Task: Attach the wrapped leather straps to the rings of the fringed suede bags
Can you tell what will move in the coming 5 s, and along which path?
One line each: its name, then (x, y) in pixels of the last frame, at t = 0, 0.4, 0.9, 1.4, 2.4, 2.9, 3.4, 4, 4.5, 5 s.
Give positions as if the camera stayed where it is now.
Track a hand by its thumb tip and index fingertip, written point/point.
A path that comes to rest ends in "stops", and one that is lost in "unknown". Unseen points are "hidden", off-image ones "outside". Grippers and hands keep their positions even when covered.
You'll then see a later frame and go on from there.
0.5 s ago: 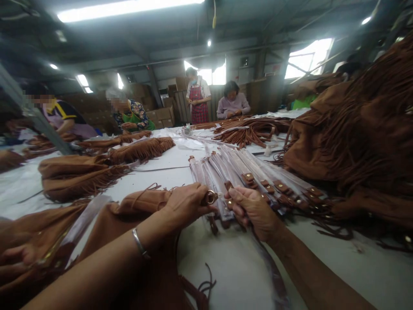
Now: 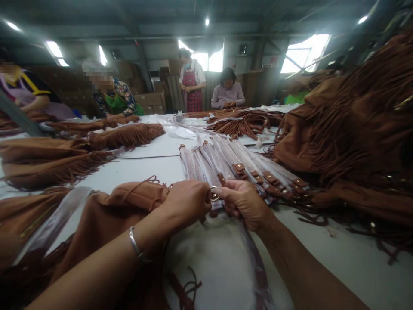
brown fringed suede bag: (116, 228) (117, 226) (116, 227) (119, 228) (125, 228) (120, 230) (127, 225) (124, 230) (125, 227) (130, 228)
plastic-wrapped leather strap: (255, 258) (254, 262) (245, 262) (246, 260) (263, 266) (266, 266) (258, 257) (254, 256) (253, 259) (256, 266)
left hand: (207, 202)/(202, 202) (209, 207)/(205, 204) (205, 198)/(200, 193) (212, 208)/(208, 194) (220, 220)/(220, 197) (216, 217)/(218, 196) (216, 212)/(217, 195) (217, 217)/(214, 201) (220, 225)/(217, 206) (221, 234)/(220, 214)
right hand: (215, 188)/(222, 194) (217, 193)/(220, 198) (208, 193)/(210, 197) (217, 188)/(217, 198) (221, 202)/(225, 206) (225, 192)/(227, 209) (220, 190)/(218, 204) (217, 190)/(221, 205) (218, 192)/(231, 206) (221, 199)/(233, 212)

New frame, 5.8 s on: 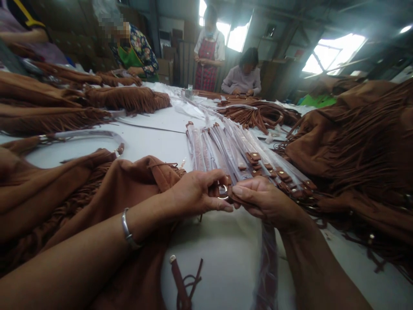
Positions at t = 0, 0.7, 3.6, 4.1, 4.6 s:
brown fringed suede bag: (129, 194) (134, 195) hidden (237, 104) (237, 104)
right hand: (235, 187)/(239, 206) (241, 194)/(241, 214) (243, 172)/(234, 187) (317, 176)/(301, 180) outside

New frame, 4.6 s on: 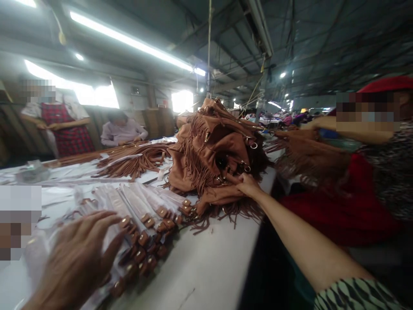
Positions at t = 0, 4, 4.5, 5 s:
brown fringed suede bag: (223, 195) hidden outside hidden
right hand: (235, 184)/(240, 181) (131, 219)/(134, 228) (119, 203)/(119, 204) (160, 253)/(127, 260)

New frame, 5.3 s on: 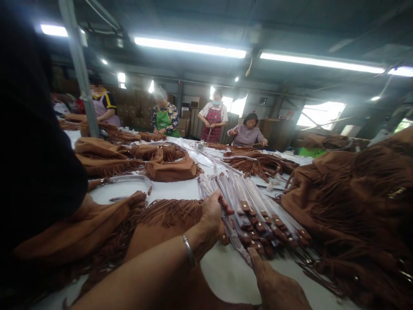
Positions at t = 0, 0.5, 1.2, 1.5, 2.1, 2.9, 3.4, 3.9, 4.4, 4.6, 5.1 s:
brown fringed suede bag: (161, 250) (161, 250) (161, 250) (161, 250) (174, 242) (172, 273) (172, 276) (171, 281) (171, 284) (170, 284) (169, 290)
plastic-wrapped leather strap: (234, 237) (235, 245) (252, 270) (284, 261) (283, 268) (277, 289) (275, 290) (272, 298) (269, 291) (267, 287) (262, 280)
left hand: (220, 192)/(223, 200) (232, 214)/(239, 234) (245, 241)/(245, 236) (222, 213)/(221, 231) (216, 204)/(210, 206) (217, 234)/(216, 224) (214, 243)/(213, 232) (214, 247)/(212, 240) (214, 254)/(212, 246) (214, 255)/(210, 247) (215, 260)/(209, 252)
right hand: (273, 283)/(248, 248) (252, 262)/(244, 248) (217, 210)/(215, 211) (228, 229)/(227, 231) (231, 225)/(232, 241) (231, 226)/(231, 236) (224, 227)/(222, 239) (220, 229)/(223, 241) (220, 231)/(224, 243) (221, 232)/(226, 245) (223, 237)/(227, 250)

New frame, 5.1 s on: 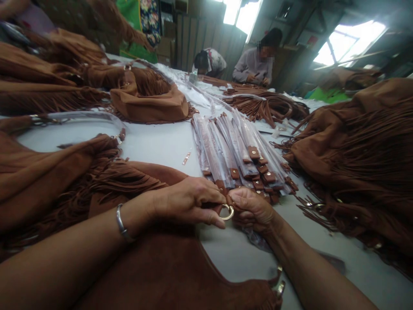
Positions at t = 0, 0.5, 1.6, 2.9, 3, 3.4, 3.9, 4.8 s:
brown fringed suede bag: (161, 258) (164, 250) (160, 247) (160, 252) (162, 249) (159, 238) (160, 245) (163, 239)
plastic-wrapped leather strap: (294, 251) (294, 249) (302, 245) (302, 237) (305, 237) (307, 245) (303, 235) (318, 263)
left hand: (225, 228)/(215, 215) (229, 222)/(229, 203) (231, 219)/(221, 201) (234, 218)/(228, 200) (233, 215)/(229, 197) (232, 204)/(228, 185) (229, 215)/(225, 200) (222, 194)/(222, 181)
right hand: (234, 195)/(237, 207) (234, 191)/(238, 204) (240, 195)/(242, 209) (242, 202)/(242, 215) (244, 200)/(243, 213) (236, 196)/(229, 209) (240, 199)/(241, 214) (242, 187)/(236, 197)

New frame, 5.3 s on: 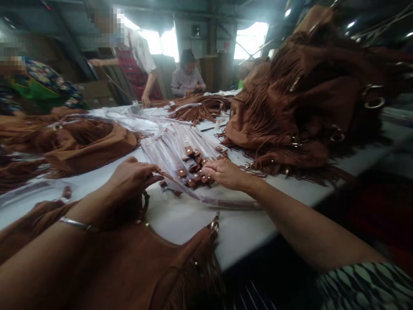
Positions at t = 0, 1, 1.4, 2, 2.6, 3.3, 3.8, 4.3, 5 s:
brown fringed suede bag: (132, 263) (132, 263) (132, 263) (132, 263) (108, 285) (104, 256) (100, 250) (97, 251) (103, 242)
plastic-wrapped leather strap: (210, 201) (186, 218) (159, 210) (173, 194) (188, 178) (176, 170) (171, 172) (174, 177) (176, 175)
left hand: (164, 177)/(158, 174) (193, 218)/(202, 222) (173, 214)/(168, 219) (160, 195)/(161, 202) (220, 227)/(210, 218) (194, 203)/(185, 201) (186, 202)/(178, 206) (188, 210)/(183, 205) (186, 205)/(183, 206)
right hand: (202, 173)/(203, 181) (165, 179)/(165, 191) (152, 171)/(153, 178) (138, 261)/(136, 258) (187, 187)/(194, 192) (188, 186)/(196, 195) (183, 183)/(190, 187) (185, 194)/(191, 197) (184, 190)/(191, 194)

